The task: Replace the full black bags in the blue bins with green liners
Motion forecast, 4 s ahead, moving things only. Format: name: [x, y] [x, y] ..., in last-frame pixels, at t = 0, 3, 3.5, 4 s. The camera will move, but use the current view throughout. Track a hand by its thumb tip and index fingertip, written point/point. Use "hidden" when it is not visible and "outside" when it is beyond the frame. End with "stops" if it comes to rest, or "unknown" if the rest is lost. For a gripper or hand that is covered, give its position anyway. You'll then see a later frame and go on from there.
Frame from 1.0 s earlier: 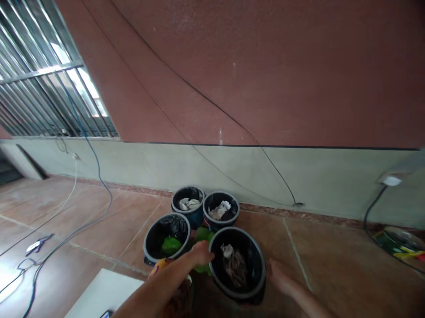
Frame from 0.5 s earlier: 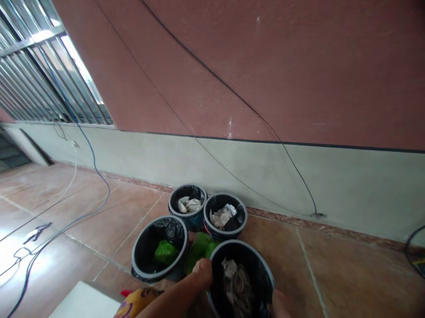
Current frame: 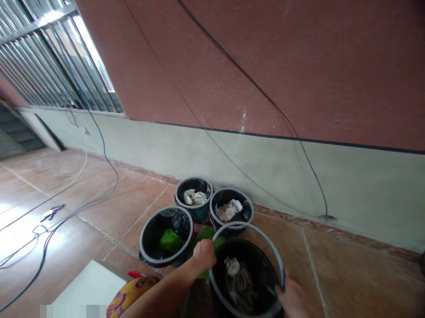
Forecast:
grey plastic bin rim ring: [247, 269] [201, 212] stops
right hand: [275, 284]/[277, 273] [248, 276]/[238, 276] [276, 272]/[269, 267] [256, 278]/[247, 278]

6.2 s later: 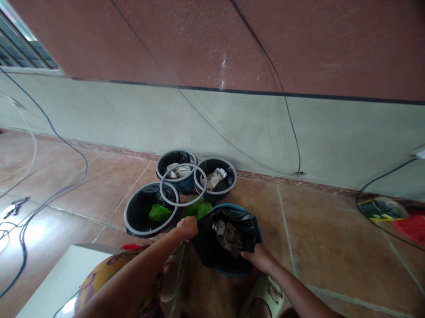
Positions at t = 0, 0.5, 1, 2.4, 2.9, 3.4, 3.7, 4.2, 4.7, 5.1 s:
black trash bag with red drawstring: [226, 239] [230, 234] [229, 233] [232, 234] [231, 239] [231, 234] [232, 234] [233, 235] [232, 235] [235, 237]
left hand: [197, 231]/[194, 237] [196, 227]/[195, 231] [199, 231]/[198, 237] [211, 215]/[217, 217] [222, 236]/[216, 239] [217, 207]/[213, 216] [217, 195]/[215, 203] [221, 201]/[219, 208] [220, 203]/[218, 209] [230, 204]/[229, 206]
right hand: [244, 252]/[248, 255] [260, 233]/[256, 230] [249, 240]/[250, 233] [265, 223]/[261, 225] [264, 229]/[261, 230] [269, 246]/[265, 248] [268, 234]/[262, 225] [262, 229]/[268, 238] [266, 233]/[262, 223] [264, 213]/[260, 204]

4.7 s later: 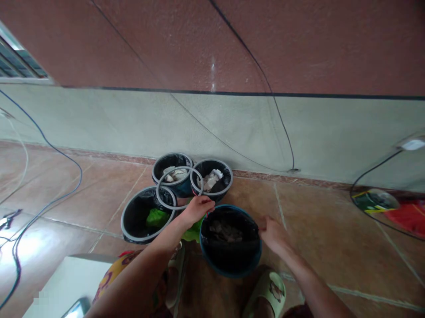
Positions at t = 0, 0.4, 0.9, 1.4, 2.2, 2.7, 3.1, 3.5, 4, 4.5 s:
black trash bag with red drawstring: [229, 236] [231, 237] [232, 236] [229, 243] [229, 238] [231, 242] [232, 244] [232, 246] [227, 242] [232, 245]
left hand: [216, 204]/[214, 210] [224, 205]/[224, 207] [223, 204]/[227, 200] [242, 211]/[244, 211] [227, 203]/[226, 213] [232, 209]/[230, 219] [243, 226]/[240, 233] [244, 222]/[242, 236] [232, 212]/[234, 220] [236, 228]/[240, 230]
right hand: [263, 231]/[259, 221] [258, 212]/[255, 203] [267, 205]/[262, 196] [227, 214]/[227, 222] [260, 225]/[259, 212] [243, 219]/[245, 234] [238, 214]/[239, 228] [240, 207]/[241, 203] [238, 225]/[239, 237] [240, 218]/[232, 220]

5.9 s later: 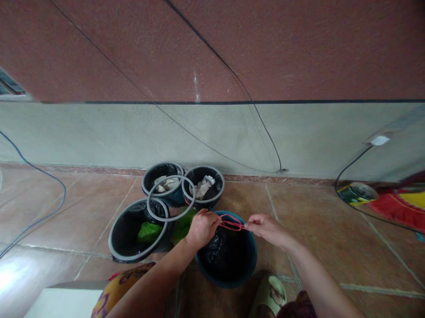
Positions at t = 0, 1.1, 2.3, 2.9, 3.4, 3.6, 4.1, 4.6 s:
left hand: [221, 220]/[220, 226] [230, 234]/[228, 233] [228, 226]/[226, 227] [226, 228]/[224, 227] [228, 225]/[228, 224] [228, 226]/[227, 227] [225, 230]/[225, 233] [222, 239]/[225, 229]
right hand: [243, 225]/[248, 231] [233, 236]/[236, 240] [233, 225]/[231, 231] [234, 236]/[230, 240] [230, 224]/[225, 229] [229, 227]/[228, 234] [240, 232]/[234, 235] [241, 231]/[237, 236]

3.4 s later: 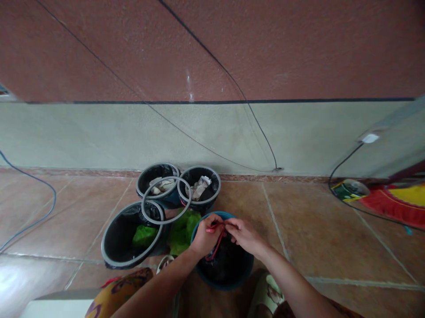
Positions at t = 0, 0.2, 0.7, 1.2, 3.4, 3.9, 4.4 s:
black trash bag with red drawstring: [220, 257] [221, 257] [222, 254] [222, 253] [229, 193] stops
green plastic bin liner: [183, 231] [183, 231] [183, 231] [183, 231] [183, 231] [183, 231] [173, 239]
left hand: [223, 227]/[223, 226] [224, 228]/[223, 229] [221, 232]/[221, 235] [219, 241]/[221, 231] [221, 223]/[217, 207] [214, 229]/[212, 219] [196, 248]/[197, 239]
right hand: [226, 226]/[221, 231] [225, 229]/[224, 236] [236, 233]/[231, 237] [237, 232]/[233, 237] [234, 193]/[236, 183] [209, 204]/[207, 203] [185, 221]/[187, 226]

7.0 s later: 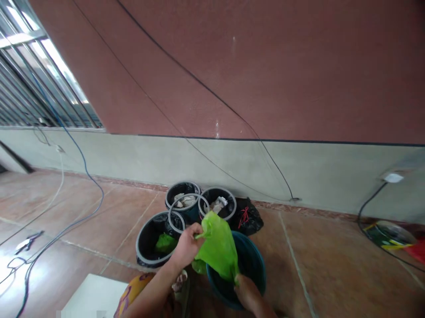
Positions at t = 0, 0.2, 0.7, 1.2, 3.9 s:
green plastic bin liner: [218, 246] [225, 249] [237, 283] [237, 257] [235, 267]
left hand: [203, 242]/[201, 241] [218, 276]/[224, 273] [226, 314]/[234, 311] [215, 241]/[220, 241] [201, 231]/[201, 230]
right hand: [240, 287]/[236, 281] [247, 269]/[241, 267] unknown

